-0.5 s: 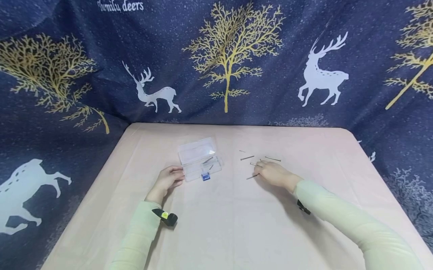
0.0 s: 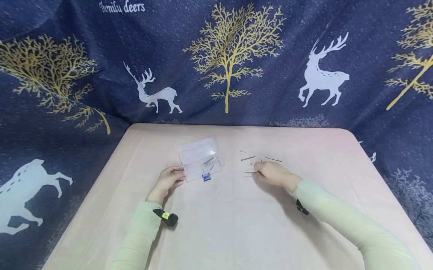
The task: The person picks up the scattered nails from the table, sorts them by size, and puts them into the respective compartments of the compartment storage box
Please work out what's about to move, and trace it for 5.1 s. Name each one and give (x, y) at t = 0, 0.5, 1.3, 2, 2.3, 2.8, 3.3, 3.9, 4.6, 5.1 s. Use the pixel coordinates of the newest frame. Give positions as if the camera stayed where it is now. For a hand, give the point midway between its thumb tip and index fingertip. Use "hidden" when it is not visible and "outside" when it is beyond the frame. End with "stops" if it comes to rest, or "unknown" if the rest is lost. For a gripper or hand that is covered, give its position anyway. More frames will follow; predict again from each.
long metal nail: (251, 173) (248, 168) (228, 158) (210, 159) (209, 160) (209, 161) hidden hidden hidden hidden
right hand: (258, 174) (254, 169) (234, 155) (215, 153) (212, 155) (212, 153) (228, 149) (250, 155) (253, 160) (250, 157)

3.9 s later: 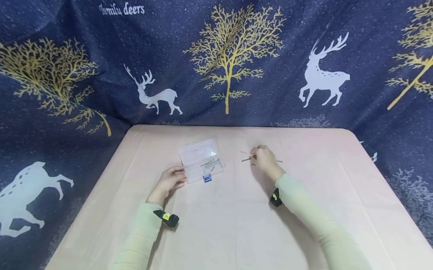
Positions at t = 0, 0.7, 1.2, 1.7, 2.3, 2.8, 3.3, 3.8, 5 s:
long metal nail: (248, 159) (248, 159) (246, 159) (245, 160) (239, 162) (234, 161) (231, 157) (230, 151) (207, 162)
right hand: (251, 156) (254, 160) (251, 158) (253, 159) (246, 161) (241, 159) (238, 154) (236, 150) (213, 159)

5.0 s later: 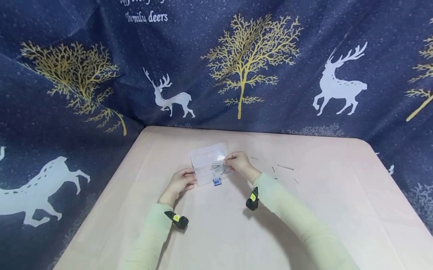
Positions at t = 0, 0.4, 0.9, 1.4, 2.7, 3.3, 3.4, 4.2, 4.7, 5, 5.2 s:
long metal nail: (286, 167) (286, 167) (286, 167) (286, 167) (286, 167) (284, 165) (284, 165) (284, 161) (278, 158) (268, 157) (260, 156)
right hand: (224, 162) (229, 160) (242, 158) (257, 159) (293, 168) (293, 168) (293, 168) (293, 162) (288, 158) (278, 156) (268, 155)

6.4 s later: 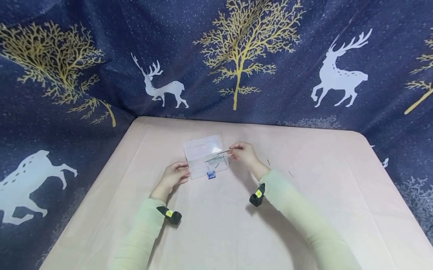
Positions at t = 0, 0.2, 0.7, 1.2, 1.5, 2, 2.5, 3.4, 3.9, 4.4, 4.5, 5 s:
long metal nail: (223, 152) (220, 154) (216, 157) (215, 158) hidden hidden hidden hidden hidden hidden hidden hidden
right hand: (230, 150) (227, 152) (222, 154) (223, 153) (228, 151) (243, 153) (257, 161) (267, 172) (267, 171) (269, 171) (270, 171) (273, 167)

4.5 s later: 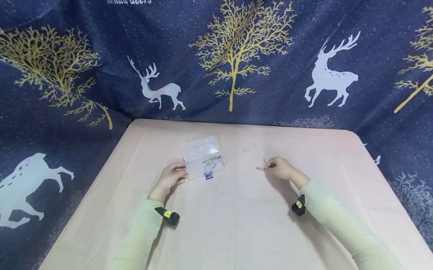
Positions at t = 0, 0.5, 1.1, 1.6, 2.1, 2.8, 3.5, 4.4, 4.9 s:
long metal nail: (262, 168) (263, 168) (253, 164) (241, 159) (230, 157) (220, 157) (213, 156) hidden hidden
right hand: (266, 170) (269, 166) (261, 163) (249, 158) (238, 154) (225, 152) (219, 153) (224, 151) (237, 149)

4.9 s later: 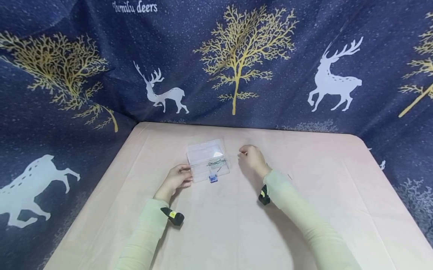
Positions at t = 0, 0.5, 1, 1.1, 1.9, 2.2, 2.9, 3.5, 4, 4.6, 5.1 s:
short metal nail: hidden (248, 154) (248, 154) (248, 155) (242, 152) (241, 153) (231, 160) (219, 167) (219, 167) hidden hidden
right hand: (239, 152) (244, 156) (248, 155) (248, 154) (243, 152) (241, 153) (231, 159) (222, 166) (219, 166) (226, 163) (245, 160)

